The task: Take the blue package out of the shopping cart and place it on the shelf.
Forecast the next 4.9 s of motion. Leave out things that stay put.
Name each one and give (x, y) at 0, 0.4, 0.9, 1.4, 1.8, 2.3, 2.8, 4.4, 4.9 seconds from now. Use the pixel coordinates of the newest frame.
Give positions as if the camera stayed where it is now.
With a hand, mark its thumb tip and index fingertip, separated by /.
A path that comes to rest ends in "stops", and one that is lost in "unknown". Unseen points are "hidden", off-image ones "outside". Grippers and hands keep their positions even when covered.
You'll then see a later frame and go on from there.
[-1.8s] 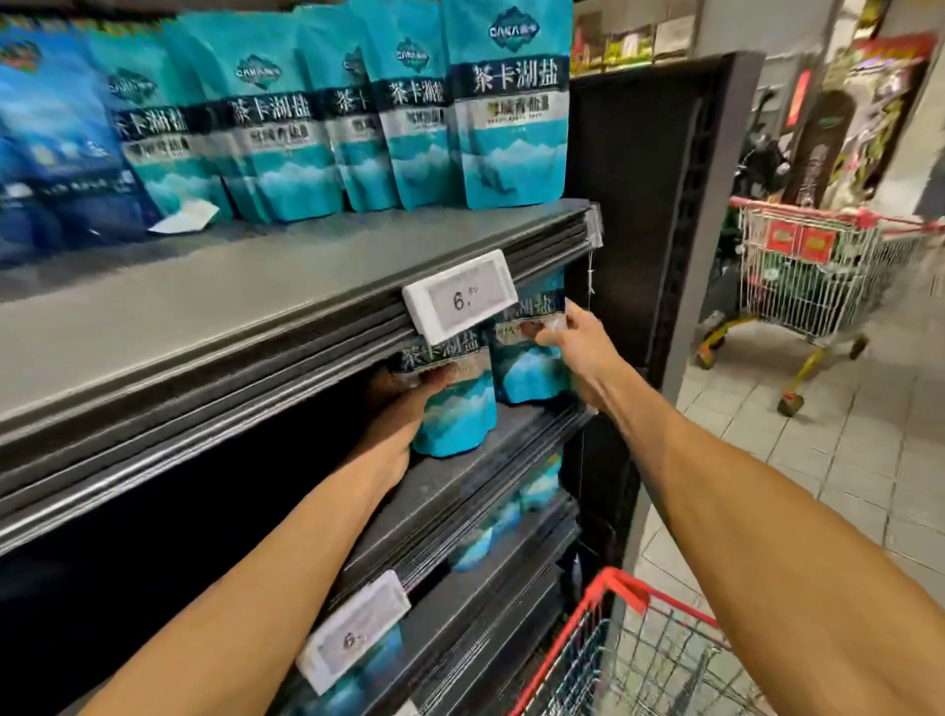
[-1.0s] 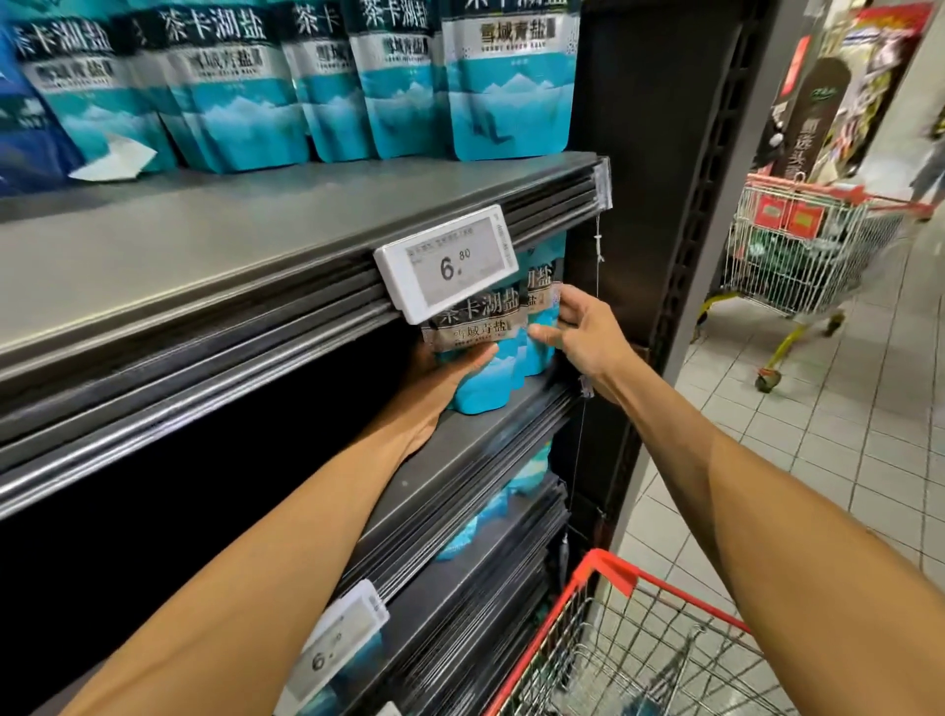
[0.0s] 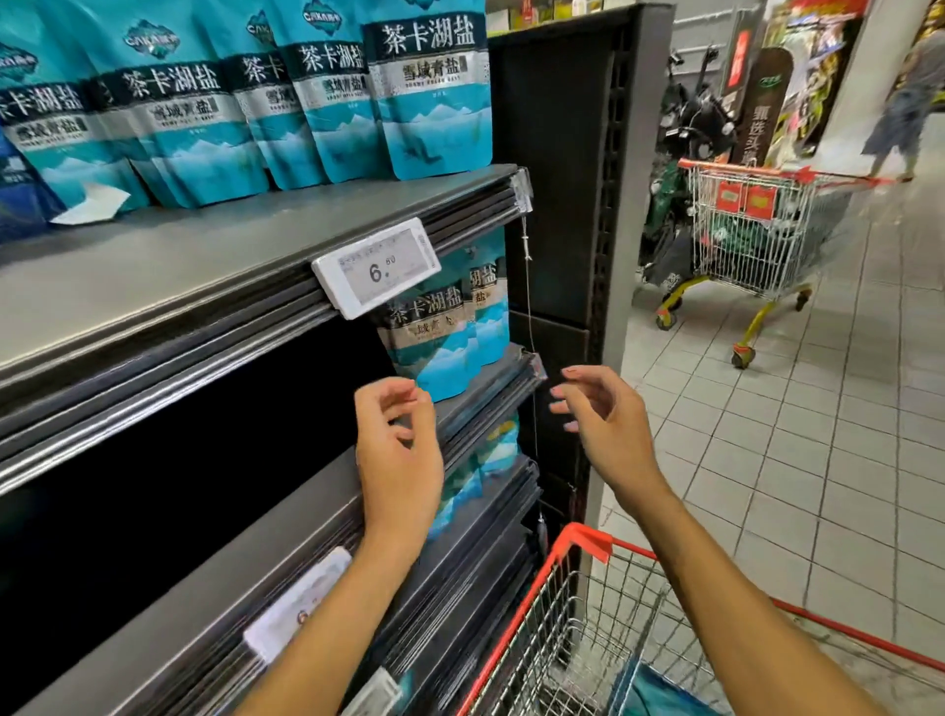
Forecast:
teal salt pouch with black band: hidden hidden outside outside outside outside (788, 693) (392, 356) (394, 355)
teal salt pouch with black band: hidden hidden outside outside outside outside (621, 625) (328, 397) (329, 396)
left hand: (418, 389)/(412, 385) (648, 636)/(654, 628) outside outside outside outside (624, 620)/(569, 553) (365, 402)/(360, 395) (302, 419)/(285, 419)
right hand: (564, 389)/(559, 374) (788, 659)/(779, 651) unknown

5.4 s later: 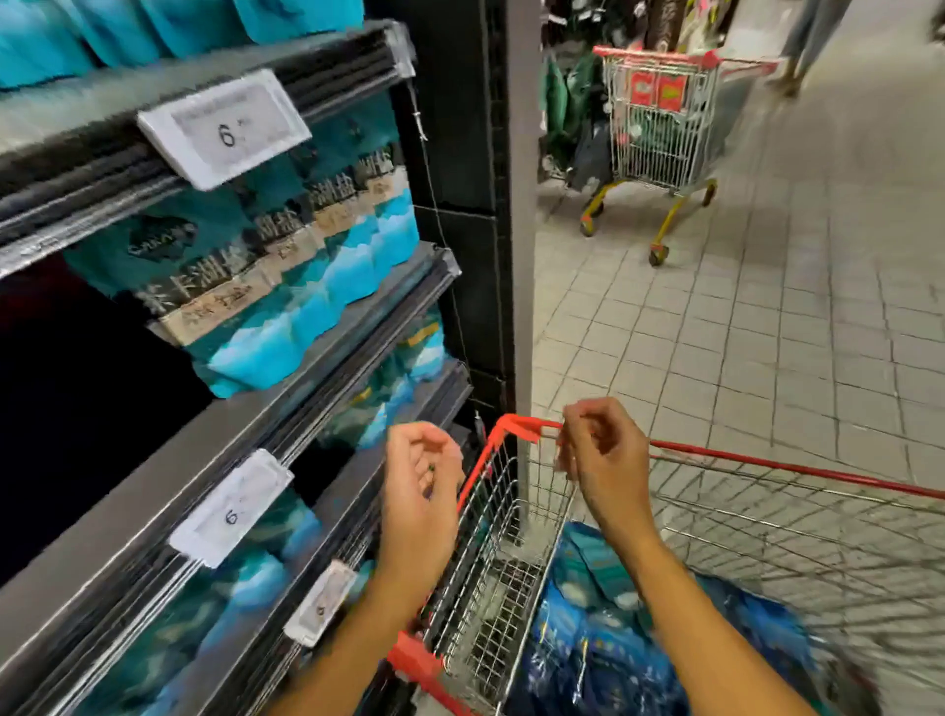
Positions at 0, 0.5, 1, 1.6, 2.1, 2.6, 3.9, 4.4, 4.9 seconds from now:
teal salt pouch with black band: hidden hidden hidden hidden outside (766, 637) (113, 406) (148, 365) (152, 354)
teal salt pouch with black band: hidden hidden outside outside outside (634, 582) outside outside (43, 437)
left hand: (454, 447)/(447, 442) (733, 676)/(743, 684) outside outside outside/(679, 715) (638, 577)/(602, 551) outside unknown
right hand: (565, 413)/(567, 421) (851, 645)/(835, 659) outside outside outside (755, 642)/(754, 618) (109, 405)/(162, 380) (171, 413)/(212, 367) (211, 386)/(235, 375)

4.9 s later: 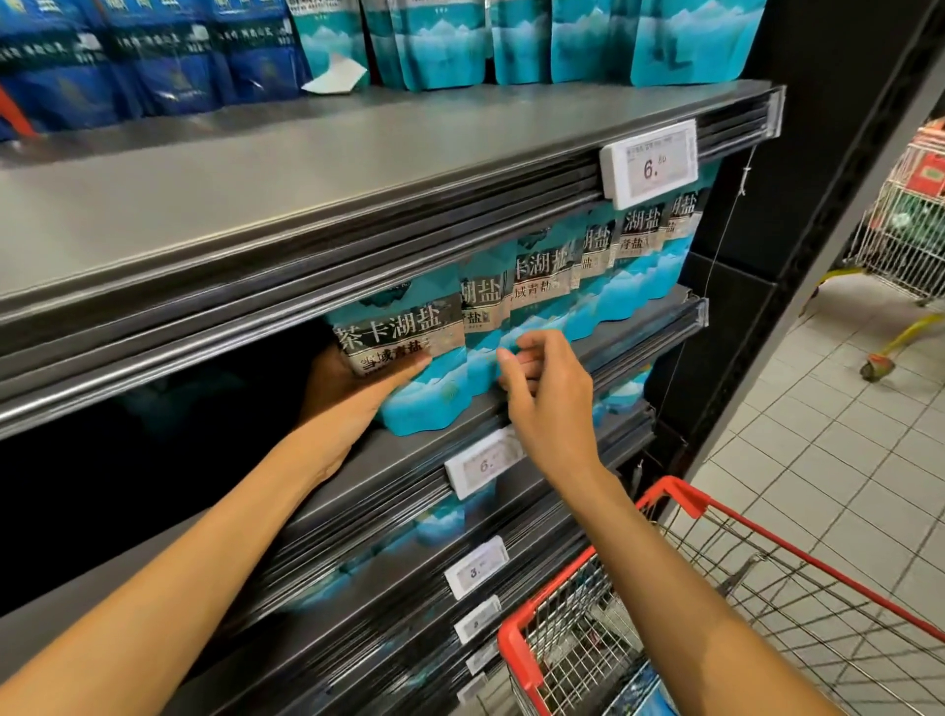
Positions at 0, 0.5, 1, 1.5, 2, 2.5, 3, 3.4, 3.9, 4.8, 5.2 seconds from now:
light turquoise salt pouch: hidden hidden hidden (758, 668) (709, 699) (724, 698) outside (711, 628) (163, 697) outside outside
light turquoise salt pouch: outside outside outside outside outside outside outside outside (366, 672) outside outside
left hand: (429, 359)/(411, 337) (417, 366)/(389, 340) (543, 532)/(544, 550) (766, 710)/outside (751, 704)/(698, 673) (746, 706)/(723, 703) outside/(805, 671) (765, 650)/(694, 573) outside/(98, 694) outside outside
right hand: (499, 353)/(516, 350) (579, 377)/(579, 395) (703, 468)/(687, 496) outside outside outside outside outside/(932, 699) (347, 690)/(344, 605) outside outside

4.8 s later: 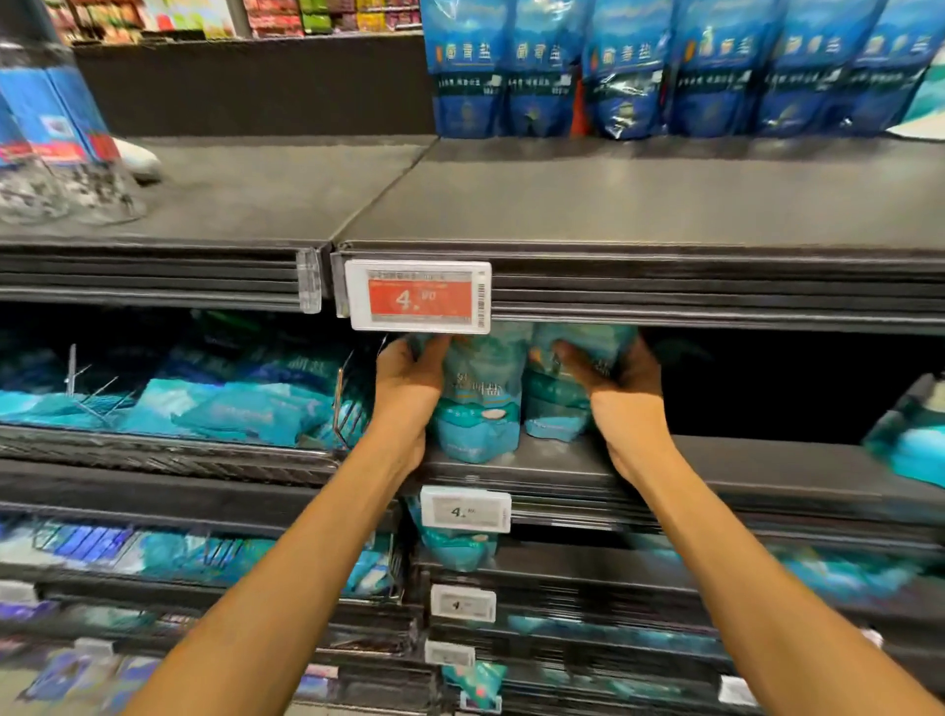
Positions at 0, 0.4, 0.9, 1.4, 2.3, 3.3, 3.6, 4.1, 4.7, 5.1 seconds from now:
light turquoise salt pouch: (569, 376) (545, 384) stops
light turquoise salt pouch: hidden hidden hidden hidden outside outside outside outside (734, 433) (622, 386)
light turquoise salt pouch: hidden hidden hidden hidden outside outside outside outside (799, 426) (674, 387)
left hand: (445, 331)/(452, 344) (426, 323)/(425, 342) (434, 413)/(399, 377) (762, 611)/(765, 615) outside outside outside outside (742, 377)/(731, 373) (675, 453)/(639, 395)
right hand: (553, 344)/(573, 324) (518, 367)/(540, 340) (570, 395)/(580, 384) (896, 602)/(889, 602) outside outside outside outside (736, 420)/(753, 390) (634, 347)/(676, 334)

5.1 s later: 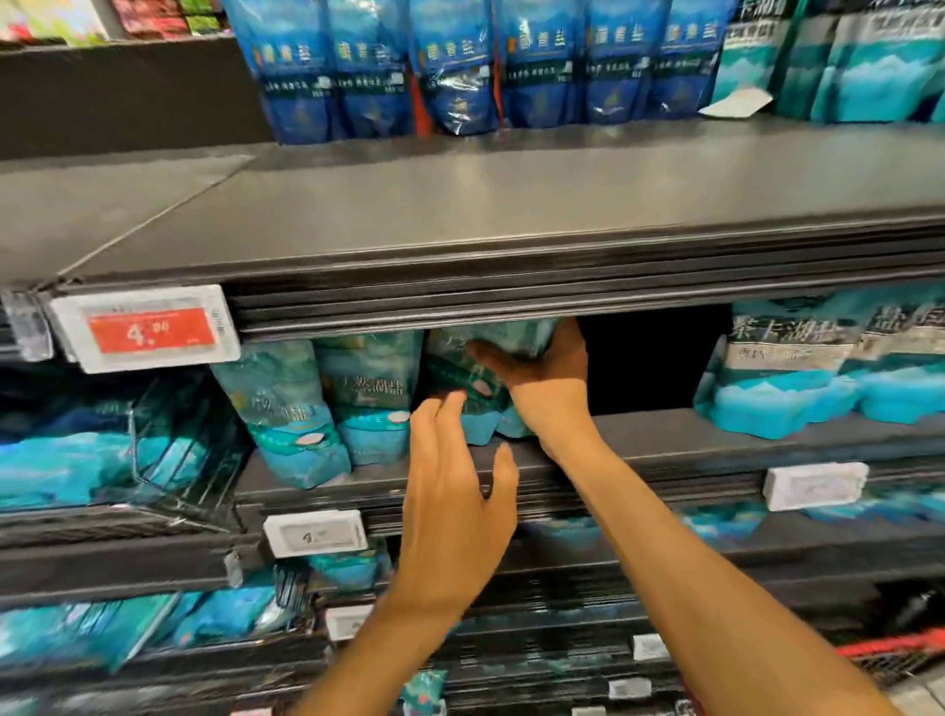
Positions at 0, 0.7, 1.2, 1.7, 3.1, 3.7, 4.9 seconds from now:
left hand: (502, 445)/(467, 392) (512, 468)/(456, 409) (510, 475)/(460, 418) (489, 469)/(453, 419) outside outside outside
right hand: (467, 344)/(515, 324) (511, 363)/(518, 356) (500, 383)/(513, 366) (503, 391)/(517, 367) outside outside outside

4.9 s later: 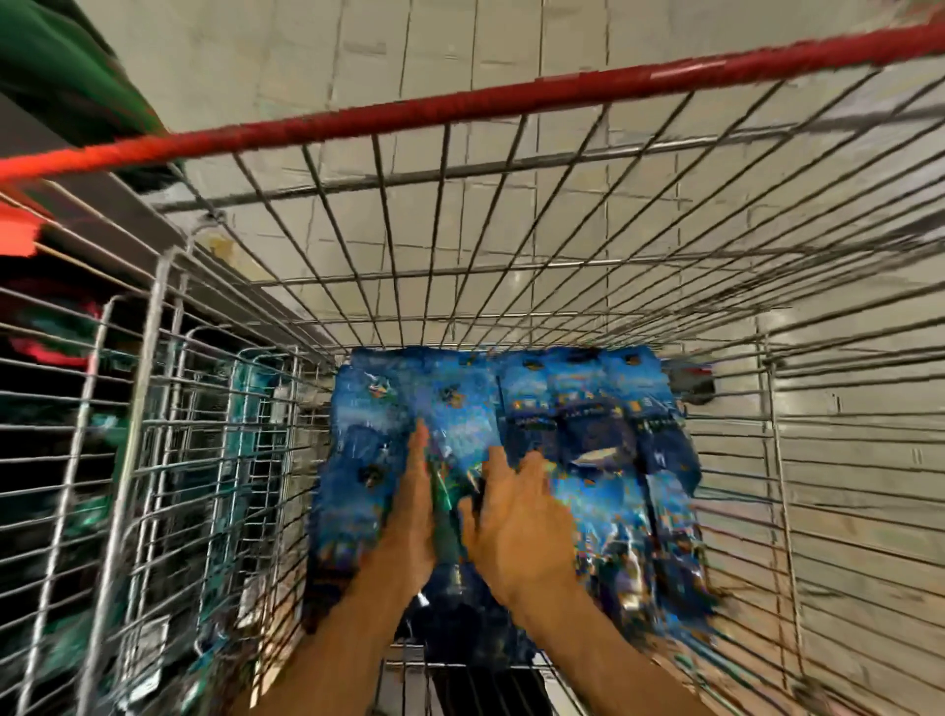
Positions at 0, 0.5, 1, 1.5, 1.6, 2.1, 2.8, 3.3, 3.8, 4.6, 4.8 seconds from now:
blue salt pouch: (458, 435) (440, 470) (417, 476) (410, 498) (358, 561) hidden hidden hidden hidden hidden hidden
blue salt pouch: (527, 406) (527, 406) (527, 410) (463, 520) (418, 659) hidden hidden hidden hidden hidden hidden
left hand: (430, 424)/(476, 439) (467, 470)/(454, 457) (437, 467)/(408, 469) (454, 510)/(440, 485) (449, 570)/(416, 509) unknown
right hand: (462, 494)/(489, 456) (530, 441)/(556, 434) (533, 439)/(551, 440) (454, 565)/(472, 532) (460, 667)/(472, 616) unknown

